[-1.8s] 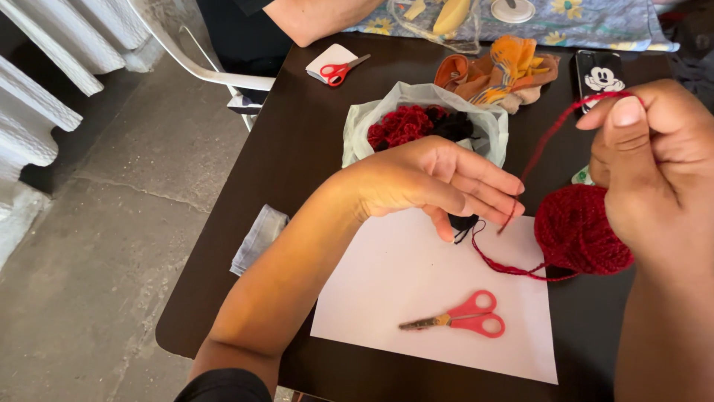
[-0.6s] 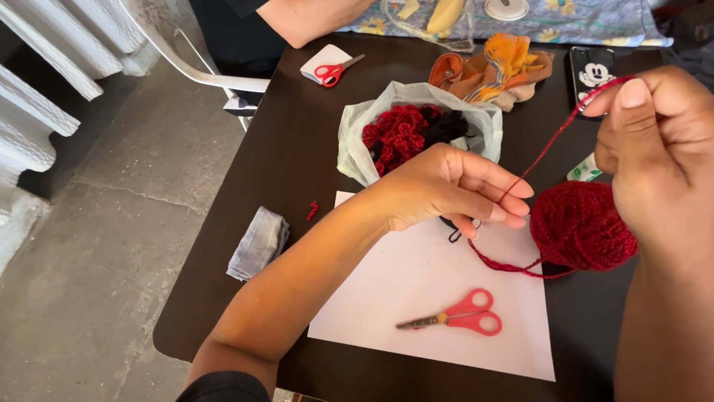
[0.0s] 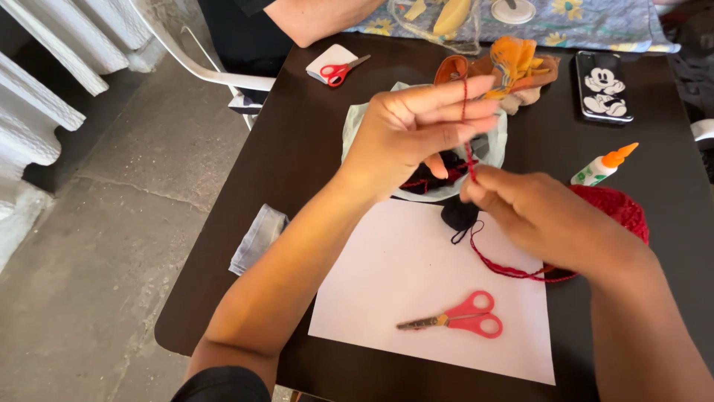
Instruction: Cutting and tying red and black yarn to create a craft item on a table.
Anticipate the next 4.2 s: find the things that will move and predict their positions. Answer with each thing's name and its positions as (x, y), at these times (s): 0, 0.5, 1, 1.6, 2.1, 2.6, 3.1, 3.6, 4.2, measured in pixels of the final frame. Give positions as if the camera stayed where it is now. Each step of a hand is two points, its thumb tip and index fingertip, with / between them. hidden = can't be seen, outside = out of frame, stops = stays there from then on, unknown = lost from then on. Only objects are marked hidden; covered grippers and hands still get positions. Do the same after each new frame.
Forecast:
looped bundle of red yarn: (465, 114) (508, 167) (498, 181) (487, 170) (482, 113) (494, 195) (471, 87) (472, 134) (492, 173)
left hand: (469, 133)/(489, 81) (496, 199)/(535, 155) (463, 191)/(515, 179) (444, 173)/(474, 184) (445, 144)/(488, 116) (488, 210)/(505, 219) (466, 115)/(480, 97) (448, 121)/(488, 123) (483, 165)/(484, 202)
right hand: (478, 191)/(478, 207) (524, 147)/(505, 156) (534, 135)/(525, 148) (508, 166)/(504, 163) (471, 207)/(484, 220) (549, 131)/(537, 141) (467, 203)/(472, 216) (493, 183)/(489, 207) (642, 112)/(605, 123)

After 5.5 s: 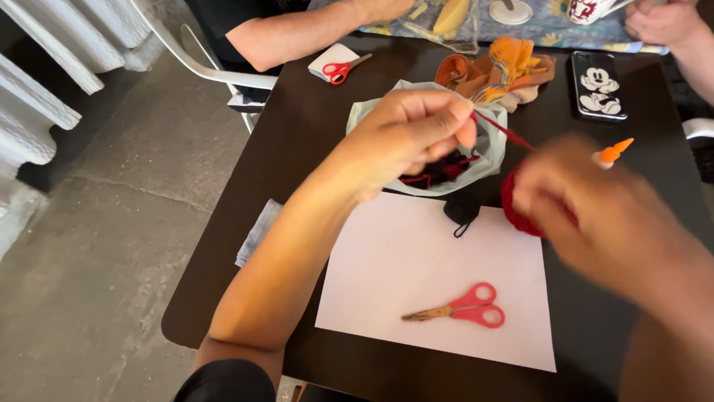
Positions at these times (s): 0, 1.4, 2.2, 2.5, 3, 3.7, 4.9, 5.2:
large pink-red scissors with rusty blades: (459, 309) (511, 259) (467, 312) (476, 298) (480, 302) (486, 303) stops
looped bundle of red yarn: (473, 117) (511, 187) (489, 158) (480, 130) (456, 110) (435, 100) (513, 177) (513, 183)
left hand: (467, 105)/(465, 147) (506, 177)/(497, 207) (488, 148)/(485, 181) (464, 128)/(487, 165) (439, 74)/(469, 103) (428, 65)/(452, 76) (514, 147)/(534, 158) (524, 154)/(536, 174)
right hand: (521, 202)/(524, 201) (527, 290)/(467, 299) (502, 329)/(493, 301) (508, 318)/(519, 312) (510, 292)/(514, 299) (583, 140)/(575, 151) (538, 179)/(501, 112) (529, 187)/(502, 134)

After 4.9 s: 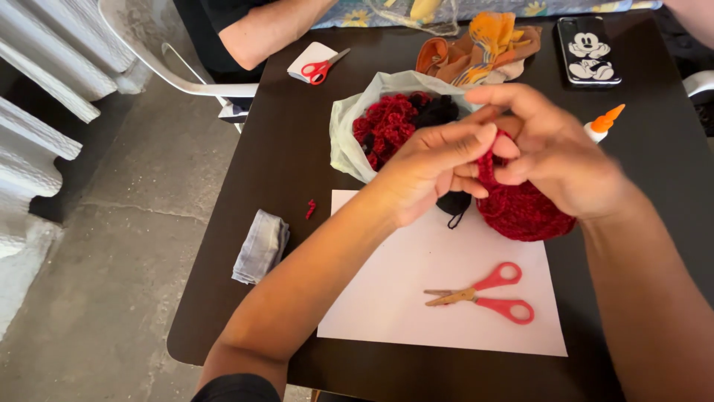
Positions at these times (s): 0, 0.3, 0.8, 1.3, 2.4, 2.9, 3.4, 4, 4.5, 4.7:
looped bundle of red yarn: (489, 165) (489, 172) (484, 160) (483, 143) (466, 143) (453, 123) (442, 120) (408, 123) (407, 137) (406, 138)
left hand: (484, 135)/(510, 143) (495, 141)/(513, 160) (488, 134)/(505, 156) (472, 116)/(491, 134) (456, 105)/(468, 121) (469, 137)/(461, 131) (450, 132)/(444, 131) (419, 137)/(408, 139) (416, 151)/(405, 153) (415, 153)/(404, 154)
right hand: (514, 166)/(470, 98) (507, 174)/(474, 121) (498, 149)/(496, 125) (487, 147)/(498, 108) (484, 126)/(484, 127) (501, 111)/(500, 117) (487, 131)/(482, 137) (511, 320)/(514, 306) (525, 314)/(512, 278) (528, 316)/(520, 294)

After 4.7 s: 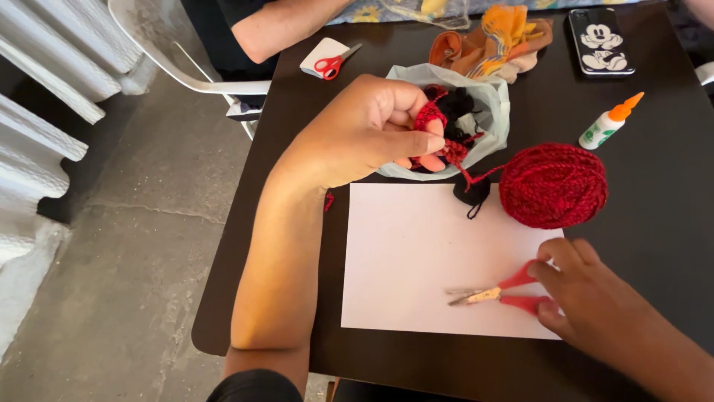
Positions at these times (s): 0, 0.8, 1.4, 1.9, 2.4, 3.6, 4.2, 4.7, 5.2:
large pink-red scissors with rusty blades: (504, 293) (507, 263) (515, 291) stops
looped bundle of red yarn: (434, 127) (424, 132) (442, 122) (448, 108) (461, 113) (470, 116) stops
left hand: (443, 141)/(431, 143) (431, 151)/(422, 150) (452, 132)/(438, 140) (458, 127)/(446, 129) (472, 133)/(463, 134) (484, 132)/(474, 133) (491, 127)/(477, 130) (493, 115)/(485, 123) (480, 117)/(473, 123)
right hand: (545, 305)/(537, 284) (511, 284)/(506, 284) (511, 240)/(542, 233) (514, 123)/(499, 114) (487, 126)/(489, 131) (499, 132)/(503, 128) (503, 124)/(505, 133) (536, 124)/(497, 127) (524, 123)/(522, 141)

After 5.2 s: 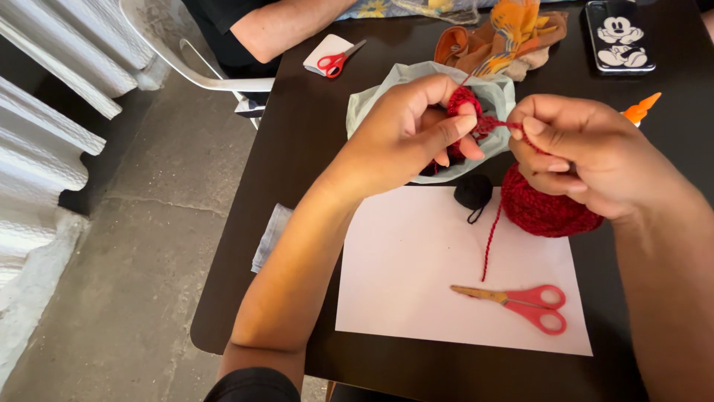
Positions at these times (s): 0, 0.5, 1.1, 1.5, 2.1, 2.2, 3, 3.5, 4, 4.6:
looped bundle of red yarn: (469, 116) (471, 128) (475, 141) (470, 156) (494, 140) (492, 149) (491, 145) (499, 120) (474, 116) (477, 115)
left hand: (473, 121)/(466, 127) (472, 101)/(480, 123) (468, 141)/(482, 142) (458, 164)/(473, 159) (476, 98)/(507, 130) (483, 120)/(497, 141) (474, 153)/(477, 113) (479, 115)/(487, 98) (476, 132)/(449, 142) (473, 133)/(480, 117)
right hand: (523, 126)/(521, 144) (530, 126)/(513, 128) (515, 140)/(495, 106) (490, 159)/(476, 129) (476, 155)/(483, 123) (479, 157)/(484, 134) (498, 178)/(482, 143) (502, 145)/(515, 129) (496, 140)/(491, 138) (490, 129)/(478, 143)

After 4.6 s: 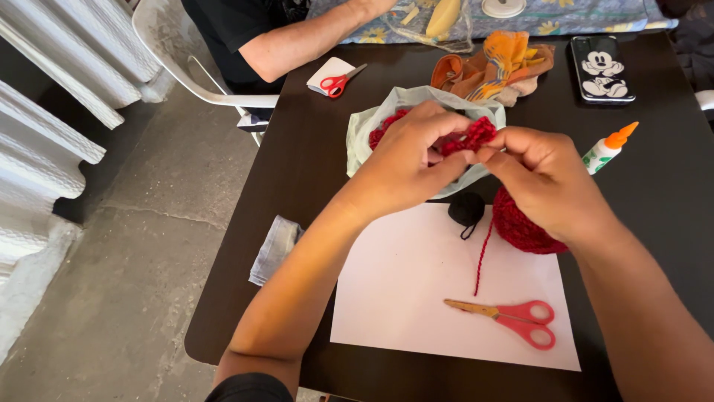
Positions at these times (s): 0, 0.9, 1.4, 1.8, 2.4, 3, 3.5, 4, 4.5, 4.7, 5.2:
looped bundle of red yarn: (472, 137) (467, 124) (468, 137) (474, 143) (481, 142) (470, 142) (452, 144) (447, 127) (450, 128) (459, 135) (454, 123)
left hand: (468, 154)/(475, 140) (464, 133)/(471, 114) (448, 115)/(459, 137) (472, 153)/(475, 142) (482, 164)/(474, 150) (480, 157)/(477, 150) (461, 158)/(465, 155) (454, 141)/(451, 146) (455, 141)/(455, 138) (462, 149)/(459, 146) (456, 134)/(459, 133)
right hand: (484, 151)/(472, 163) (481, 156)/(469, 157) (477, 156)/(478, 170) (490, 156)/(496, 164) (505, 160)/(503, 172) (486, 160)/(504, 182) (488, 169)/(476, 173) (475, 170)/(485, 193) (467, 159)/(454, 156) (472, 172)/(463, 169) (488, 156)/(482, 151)

